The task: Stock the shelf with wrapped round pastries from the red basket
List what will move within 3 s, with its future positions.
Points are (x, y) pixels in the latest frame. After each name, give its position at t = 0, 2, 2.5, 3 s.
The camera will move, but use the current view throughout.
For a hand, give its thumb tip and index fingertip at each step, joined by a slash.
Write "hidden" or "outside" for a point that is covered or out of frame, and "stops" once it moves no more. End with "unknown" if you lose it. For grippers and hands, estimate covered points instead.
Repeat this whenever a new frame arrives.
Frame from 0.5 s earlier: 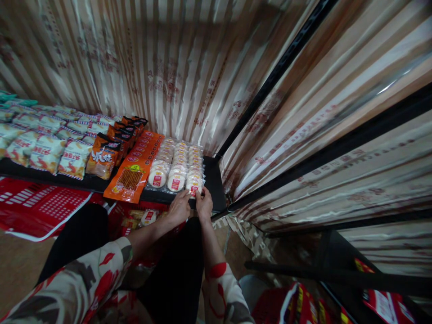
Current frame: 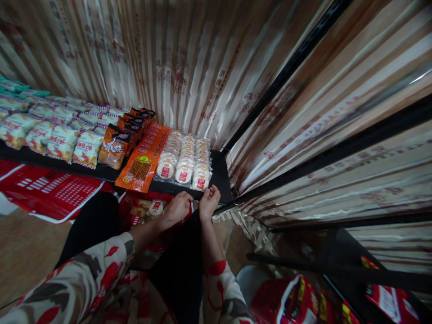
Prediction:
left hand: (186, 201)/(194, 201) (161, 218)/(164, 219) (151, 221)/(154, 223) (146, 219)/(150, 219)
right hand: (210, 190)/(212, 185) (166, 213)/(161, 212) unknown

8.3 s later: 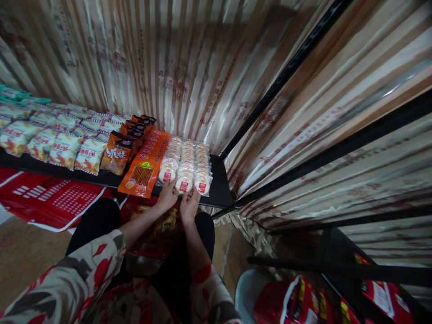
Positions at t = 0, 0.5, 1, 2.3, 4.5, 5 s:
left hand: (176, 190)/(178, 180) (177, 191)/(179, 182) (178, 190)/(179, 179) (170, 194)/(177, 192) (148, 221)/(149, 220) unknown
right hand: (188, 193)/(192, 185) (187, 194)/(189, 185) (187, 192)/(188, 183) (186, 196)/(183, 188) (154, 221)/(152, 222) (159, 215)/(160, 210)

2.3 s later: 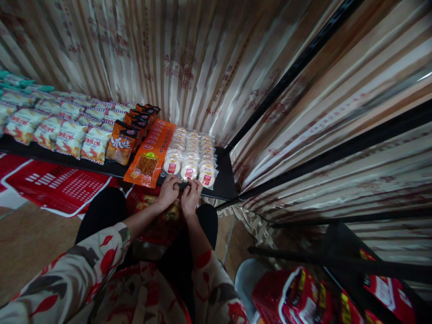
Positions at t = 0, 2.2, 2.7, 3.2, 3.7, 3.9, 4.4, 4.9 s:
wrapped round white pastry: hidden (153, 202) (156, 206) (159, 209) (164, 208) (166, 205) (170, 185) (171, 174)
left hand: (175, 185)/(182, 183) (153, 210)/(154, 210) unknown
right hand: (191, 188)/(188, 180) (159, 210)/(157, 211) (164, 205)/(164, 200) (166, 207)/(164, 207) (170, 210)/(169, 206) (173, 207)/(171, 203) (177, 186)/(176, 183) (177, 177)/(177, 173)

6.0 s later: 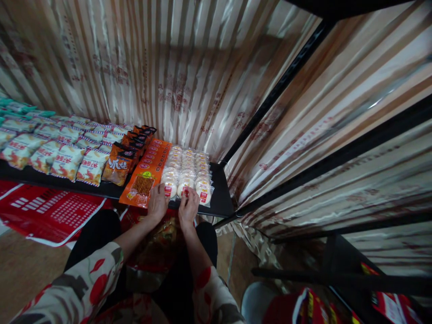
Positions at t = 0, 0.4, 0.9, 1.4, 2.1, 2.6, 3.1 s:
left hand: (167, 197)/(165, 185) (167, 196)/(166, 185) (168, 196)/(165, 183) (175, 185)/(169, 174) (177, 184)/(172, 175) (172, 187)/(168, 178) (167, 182)/(164, 174)
right hand: (186, 196)/(188, 188) (204, 188)/(212, 184) (203, 186)/(211, 182) (205, 180)/(210, 174) (209, 180)/(211, 175) (213, 186)/(215, 181) (212, 181)/(214, 178)

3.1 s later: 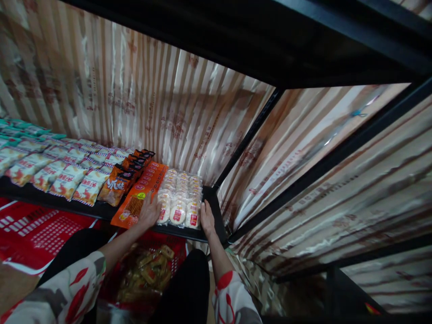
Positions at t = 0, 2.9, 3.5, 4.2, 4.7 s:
left hand: (160, 203)/(158, 195) (152, 193)/(155, 187) stops

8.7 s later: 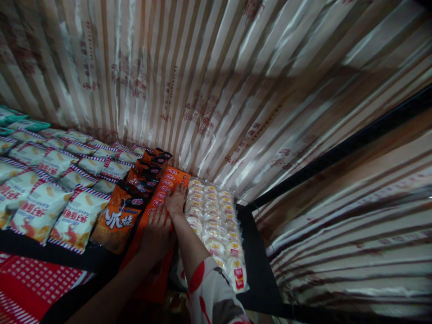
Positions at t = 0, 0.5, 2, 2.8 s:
left hand: (174, 227)/(172, 212) (173, 227)/(172, 212) (172, 225)/(171, 210) (168, 219)/(168, 208)
right hand: (171, 190)/(177, 184) (164, 191)/(176, 185) (164, 189)/(175, 182) (169, 193)/(164, 189)

